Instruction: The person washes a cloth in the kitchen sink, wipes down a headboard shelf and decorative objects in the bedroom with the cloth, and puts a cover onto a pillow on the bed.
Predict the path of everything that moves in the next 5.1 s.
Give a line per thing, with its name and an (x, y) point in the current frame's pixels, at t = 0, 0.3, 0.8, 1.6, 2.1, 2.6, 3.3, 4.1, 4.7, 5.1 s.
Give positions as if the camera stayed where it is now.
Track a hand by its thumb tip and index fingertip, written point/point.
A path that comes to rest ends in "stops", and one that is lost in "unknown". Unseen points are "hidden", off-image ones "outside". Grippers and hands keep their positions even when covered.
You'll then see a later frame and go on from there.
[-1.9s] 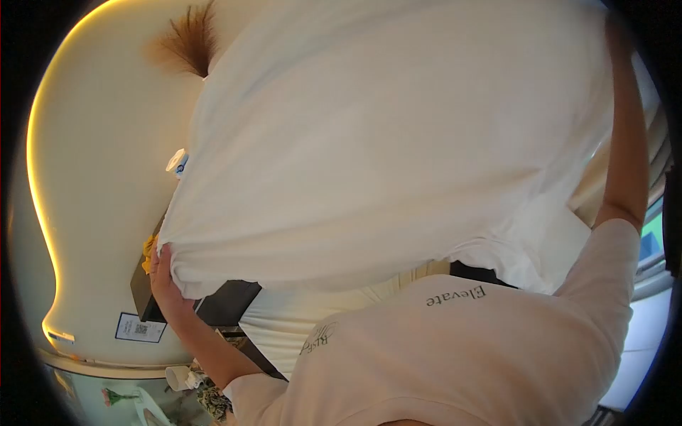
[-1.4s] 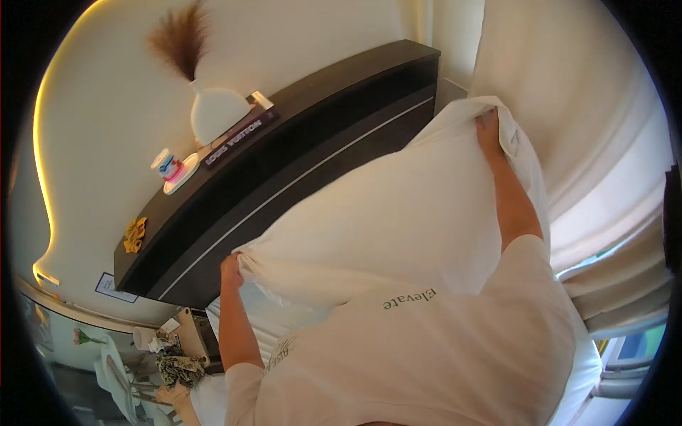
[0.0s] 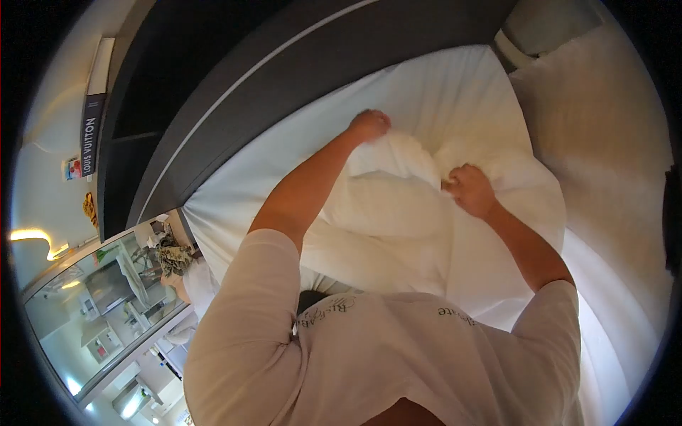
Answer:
white fitted bed sheet: (426, 213) (422, 216) (422, 209) (460, 155) (463, 138) (476, 143) (444, 152) (446, 145) (458, 138) (453, 150)
white mattress: (336, 202) (336, 202) (336, 202) (336, 202) (336, 202) (336, 202) (336, 202) (275, 151) (300, 140) (316, 127)
left hand: (383, 129)/(383, 121) (374, 182)/(371, 168) (378, 127)/(374, 118) (477, 77)/(481, 69) (469, 62)/(464, 58) (468, 80)/(465, 68) (463, 46)/(464, 50) (483, 34)/(480, 33) (456, 50)/(457, 59) (456, 52)/(451, 60)
right hand: (454, 189)/(447, 184) (437, 185)/(440, 179) (431, 140)/(435, 142) (511, 43)/(507, 47) (519, 37)/(507, 37) (531, 37)/(519, 36) (489, 53)/(489, 58) (500, 74)/(499, 76) (500, 43)/(498, 48) (527, 154)/(525, 154)

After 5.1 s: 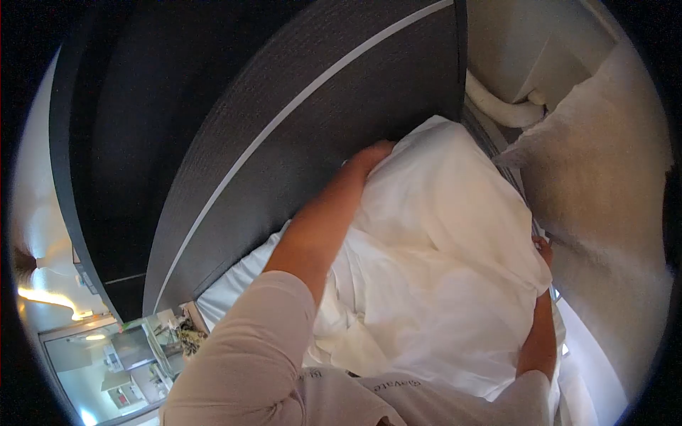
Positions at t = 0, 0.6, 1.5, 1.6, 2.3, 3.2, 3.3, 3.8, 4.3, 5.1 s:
white fitted bed sheet: (432, 266) (428, 268) (223, 348) (206, 353) (196, 340) (197, 337) (206, 331) (230, 320) (235, 319) (216, 332)
white mattress: (240, 282) (240, 282) (240, 282) (240, 282) (240, 282) (240, 282) (240, 282) (240, 282) (240, 282) (238, 354)
left hand: (412, 150)/(411, 159) (359, 305)/(340, 294) (195, 325)/(198, 325) (185, 328)/(188, 327) (185, 311)/(186, 308) (177, 315)/(178, 311) (184, 308)/(186, 305) (214, 297)/(217, 297) (218, 289)/(224, 287) (201, 321)/(204, 317)
right hand: (532, 236)/(530, 235) (535, 235)/(536, 231) (271, 365)/(278, 363) (244, 363)/(250, 363) (196, 374)/(200, 372) (173, 312)/(173, 306) (182, 307)/(180, 301) (200, 298)/(206, 293) (198, 300)/(207, 295) (199, 307)/(206, 304)

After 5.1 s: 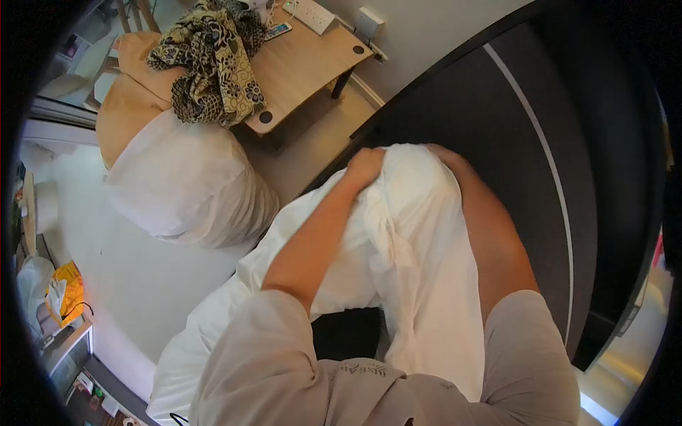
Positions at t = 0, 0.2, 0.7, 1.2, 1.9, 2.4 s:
white fitted bed sheet: (426, 256) (421, 248) (448, 243) (453, 252) (405, 253) (402, 253)
white mattress: (341, 272) (336, 266) (339, 274) (312, 283) (317, 286) (312, 291)
left hand: (384, 156)/(385, 156) (377, 142)/(379, 147) (361, 144)/(359, 147) (373, 149)/(377, 158) (371, 148)/(379, 154) (358, 152)/(369, 155)
right hand: (412, 147)/(411, 155) (408, 152)/(404, 159) (394, 223)/(411, 209) (372, 96)/(367, 102) (417, 145)/(413, 150) (399, 125)/(396, 125)

